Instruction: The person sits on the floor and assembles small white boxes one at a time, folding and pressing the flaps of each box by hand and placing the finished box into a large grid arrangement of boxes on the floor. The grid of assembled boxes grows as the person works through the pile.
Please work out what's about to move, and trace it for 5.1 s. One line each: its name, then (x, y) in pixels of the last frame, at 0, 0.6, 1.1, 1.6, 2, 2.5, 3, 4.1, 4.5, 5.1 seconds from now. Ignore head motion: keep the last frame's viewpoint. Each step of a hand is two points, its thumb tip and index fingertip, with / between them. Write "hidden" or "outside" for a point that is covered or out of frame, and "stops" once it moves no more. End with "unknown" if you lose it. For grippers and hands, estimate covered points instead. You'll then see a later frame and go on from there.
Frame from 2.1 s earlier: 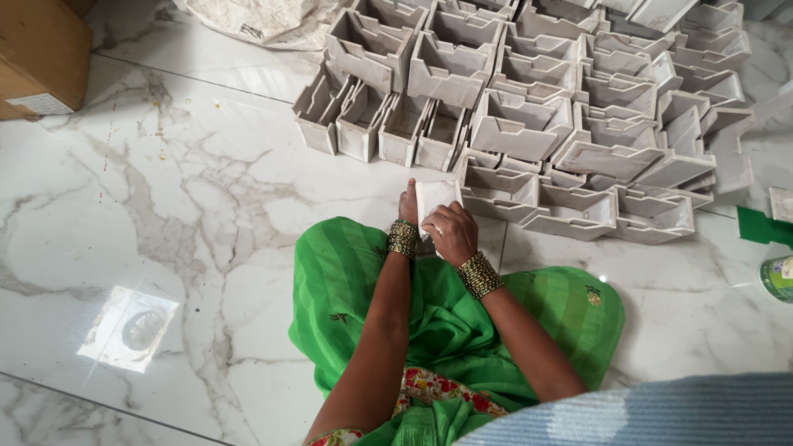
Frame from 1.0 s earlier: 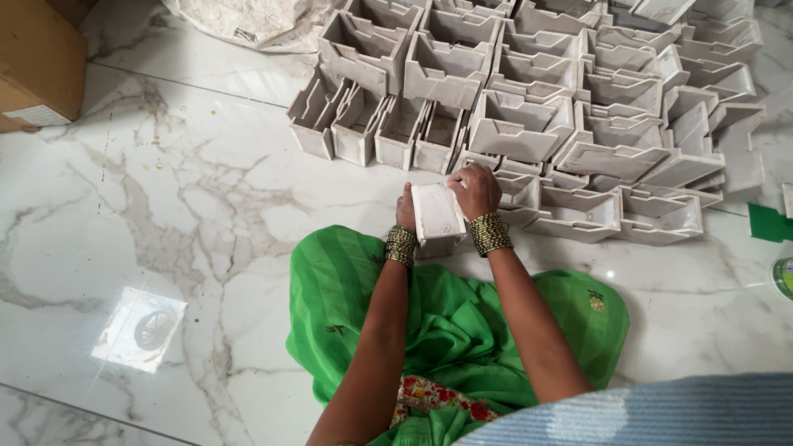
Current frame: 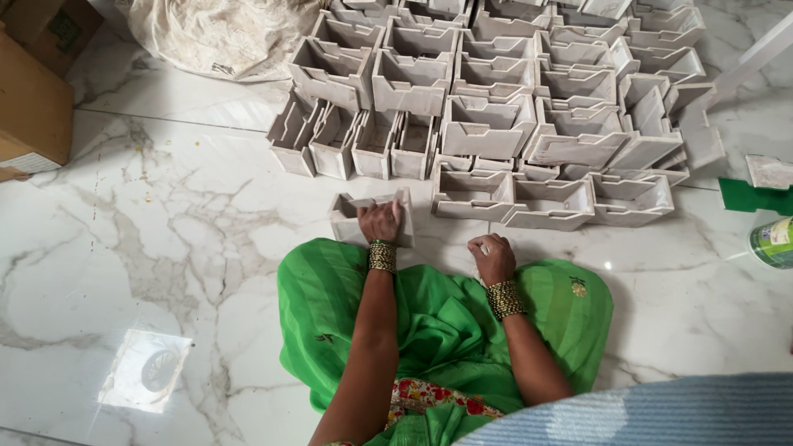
small white box: (370, 218) (384, 223) (395, 214) (385, 199) (387, 194) (398, 190) stops
small white rag: (483, 249) (473, 249) (476, 249) (476, 251) (471, 255) (471, 257) (469, 257) (464, 260) (470, 252) (535, 250)
left hand: (397, 194)/(393, 199) (424, 211)/(410, 215) (433, 234)/(423, 210) (395, 204)/(402, 192) (395, 204)/(405, 191) (406, 198)/(418, 190) (413, 199)/(352, 182) (400, 201)/(360, 186) (401, 204)/(360, 185) (390, 201)/(358, 190)
right hand: (468, 242)/(471, 242) (457, 243)/(461, 242) (460, 242)/(464, 242) (462, 246)/(465, 245) (456, 249)/(460, 247) (455, 251)/(458, 248) (453, 251)/(457, 248) (448, 255)/(451, 254) (451, 248)/(458, 238) (534, 219)/(562, 227)

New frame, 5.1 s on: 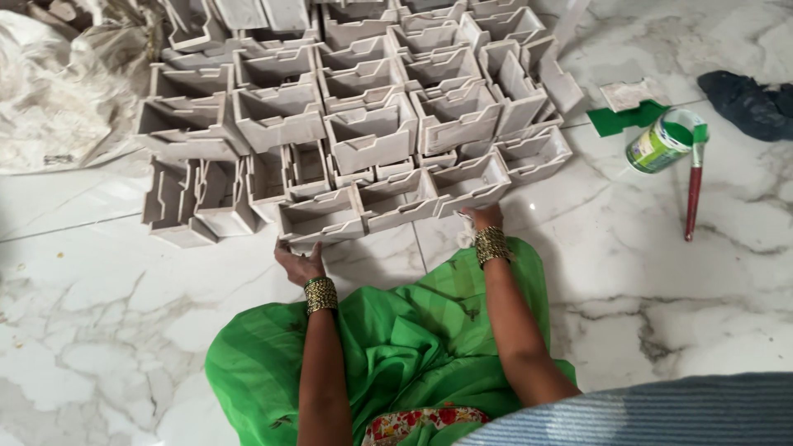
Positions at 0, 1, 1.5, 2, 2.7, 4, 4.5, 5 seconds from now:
small white box: (370, 135) (370, 135) (370, 135) (370, 135) (370, 135) (370, 135) (372, 132) (322, 149)
small white rag: (466, 228) (455, 220) (451, 216) (441, 224) (415, 239) hidden hidden hidden
left hand: (312, 233)/(275, 234) (325, 242)/(279, 232) (331, 242)/(278, 230) (335, 242)/(279, 231) (339, 243)/(284, 229) (376, 152)/(380, 121) (383, 139)/(380, 141) (339, 182)/(317, 174)
right hand: (454, 200)/(481, 198) (438, 202)/(501, 187) (435, 199)/(499, 185) (424, 203)/(485, 191) (396, 222)/(413, 214) (406, 280)/(393, 222) stops

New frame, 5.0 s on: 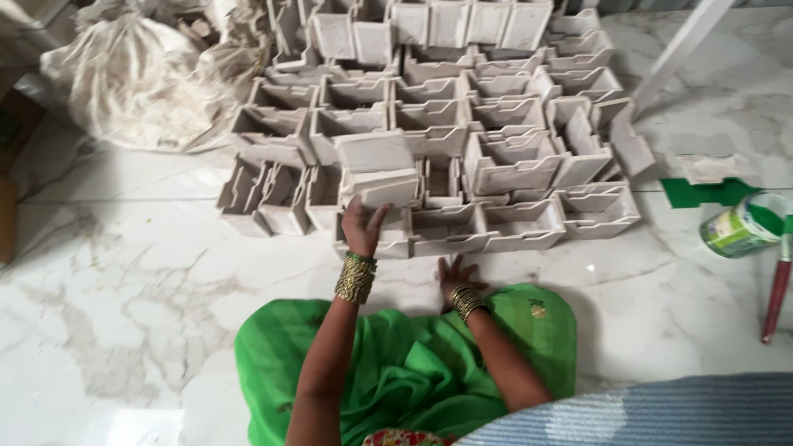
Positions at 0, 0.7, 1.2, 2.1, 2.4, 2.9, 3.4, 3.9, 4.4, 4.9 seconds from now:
small white box: (378, 171) (360, 266) (379, 271) (399, 265) (415, 263) stops
small white rag: hidden hidden (442, 284) (442, 297) (442, 297) (448, 293) (453, 288) (466, 260) (442, 273) (436, 272)
left hand: (390, 203)/(371, 192) (305, 257)/(335, 264) (328, 254)/(357, 258) (365, 244)/(381, 249) (425, 272)/(405, 249) (430, 283)/(428, 264) (433, 286)/(429, 262) stops
right hand: (436, 318)/(436, 250) (445, 299)/(437, 254) (437, 285)/(435, 268) (426, 273)/(423, 253) (435, 268)/(437, 249) (436, 262)/(434, 240) (442, 261)/(444, 238) (458, 245)/(462, 236) (431, 274)/(434, 266) (430, 272)/(432, 267)

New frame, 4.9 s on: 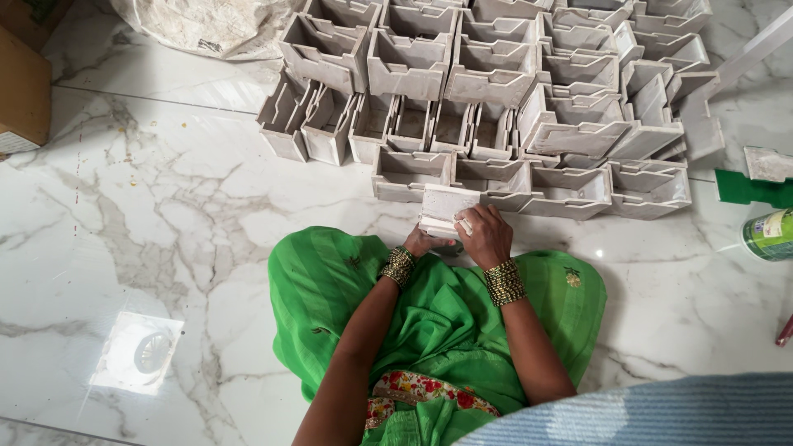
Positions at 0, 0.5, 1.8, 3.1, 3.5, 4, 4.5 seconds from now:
small white box: (449, 213) (449, 211) (456, 213) (469, 211) (461, 216) (459, 216) (462, 208)
small white rag: (465, 225) (450, 225) (455, 222) (436, 213) (469, 186) (475, 181) (448, 221)
left hand: (459, 241)/(458, 216) (459, 237)/(458, 215) (464, 240)/(461, 216) (481, 234)/(477, 231) (480, 239)/(477, 233) (483, 237)/(479, 229) (482, 230)/(473, 221)
right hand: (457, 225)/(461, 220) (447, 222)/(449, 222) (445, 223)/(448, 222) (432, 212)/(432, 212) (471, 182)/(468, 185) (476, 179)/(472, 180) (446, 220)/(445, 220)

